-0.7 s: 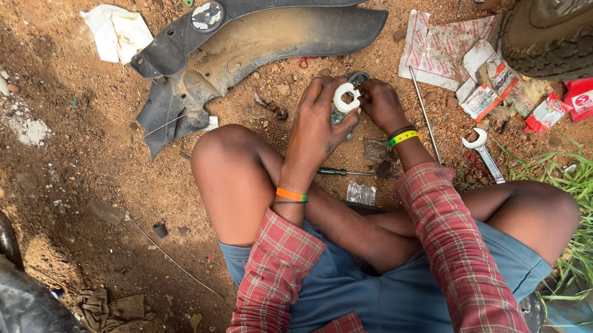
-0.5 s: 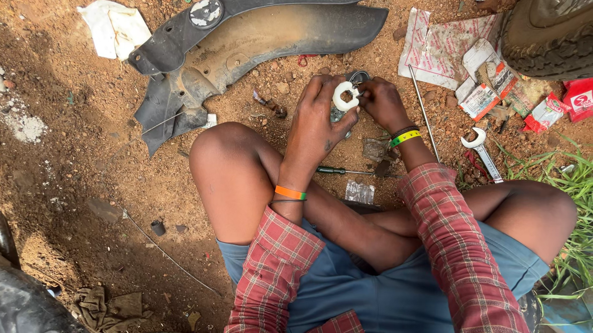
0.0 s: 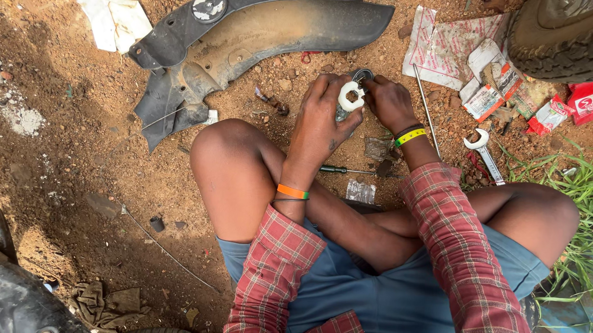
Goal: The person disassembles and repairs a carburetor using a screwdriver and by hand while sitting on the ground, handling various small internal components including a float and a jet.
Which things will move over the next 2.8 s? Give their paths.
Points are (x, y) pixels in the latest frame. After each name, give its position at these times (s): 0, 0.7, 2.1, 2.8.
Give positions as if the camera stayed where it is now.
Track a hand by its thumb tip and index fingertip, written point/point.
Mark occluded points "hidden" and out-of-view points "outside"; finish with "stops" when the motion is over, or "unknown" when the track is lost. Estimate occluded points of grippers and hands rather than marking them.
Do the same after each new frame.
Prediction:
metal carburetor body with white float: (349, 101) (347, 103) (352, 131) (352, 132)
left hand: (359, 112)/(347, 76) (356, 114)/(346, 80) (348, 142)/(348, 122) (348, 142)/(351, 123)
right hand: (367, 96)/(364, 83) (376, 91)/(371, 83) (367, 141)/(366, 125) (366, 144)/(365, 127)

